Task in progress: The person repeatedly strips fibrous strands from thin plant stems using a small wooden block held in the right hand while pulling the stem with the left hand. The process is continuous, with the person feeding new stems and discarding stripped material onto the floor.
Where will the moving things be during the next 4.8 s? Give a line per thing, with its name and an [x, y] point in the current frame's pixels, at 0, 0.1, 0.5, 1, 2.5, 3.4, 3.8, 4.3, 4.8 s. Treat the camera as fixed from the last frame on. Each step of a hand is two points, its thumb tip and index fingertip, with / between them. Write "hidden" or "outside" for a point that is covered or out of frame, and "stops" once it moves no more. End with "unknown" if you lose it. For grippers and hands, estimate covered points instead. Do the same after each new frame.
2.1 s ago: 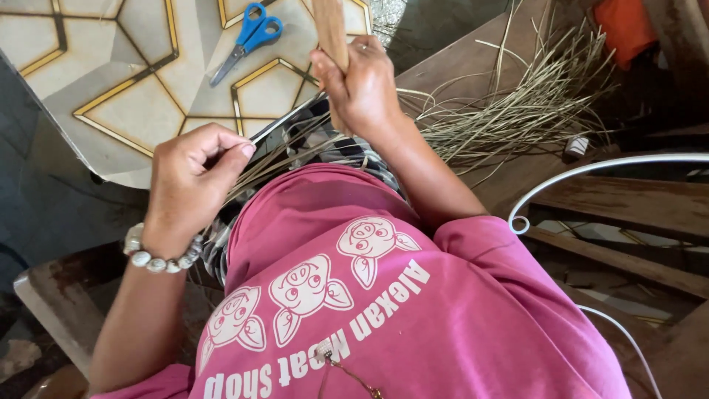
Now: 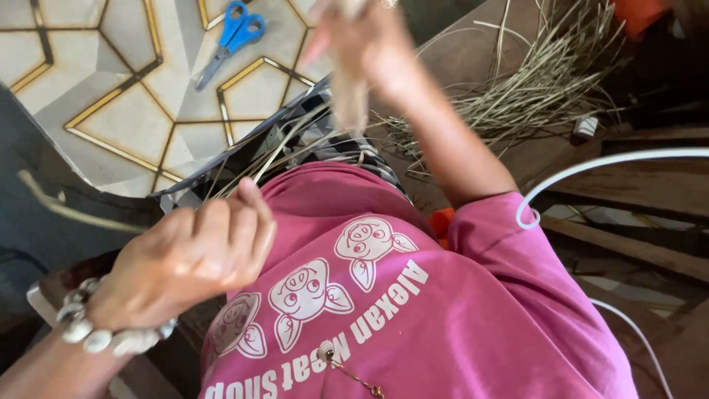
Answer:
small wooden block: [349, 64] [306, 88] [279, 87] [393, 40] [335, 42] [276, 55] [277, 83] [279, 125] [299, 166]
thin pale plant strip: [271, 158] [277, 156] [276, 159] [262, 136] hidden [281, 125] [245, 140] [250, 141] [256, 143]
left hand: [237, 194]/[234, 188] [243, 186]/[243, 185] [245, 194]/[246, 194] [216, 207]/[191, 256] [109, 215]/[103, 189] [267, 149]/[275, 150] [209, 181]/[223, 180] [243, 135]/[254, 140] [258, 152]/[273, 164]
right hand: [340, 40]/[324, 67] [297, 84]/[294, 116] [266, 102]/[302, 115] [361, 15]/[349, 18] [312, 25]/[319, 54] [263, 57]/[270, 48] unknown

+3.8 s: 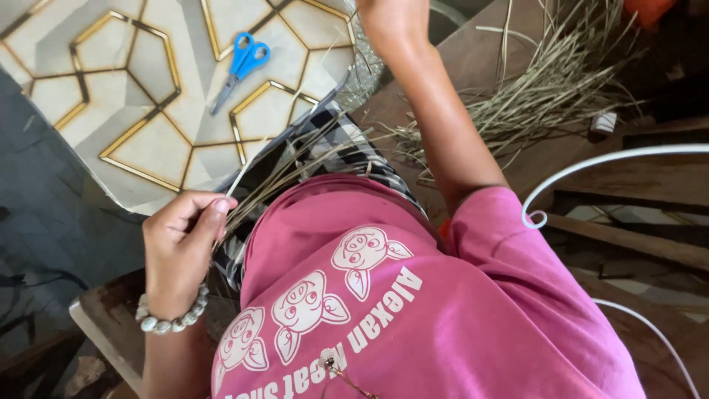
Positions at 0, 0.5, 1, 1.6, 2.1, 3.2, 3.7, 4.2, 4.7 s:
small wooden block: [279, 107] [279, 146] [299, 182] outside [268, 155] [277, 169] [306, 125] [327, 99] [328, 92]
thin pale plant strip: [253, 161] [256, 162] [260, 163] [273, 171] [219, 104] [173, 140] [272, 148] [285, 82] [287, 120]
left hand: [222, 200]/[235, 198] [251, 157]/[261, 160] [264, 171]/[278, 181] [234, 237]/[252, 244] [239, 148]/[238, 137] [214, 152]/[213, 149] [263, 135]/[244, 97] [279, 141]/[259, 116] [287, 143]/[286, 131]

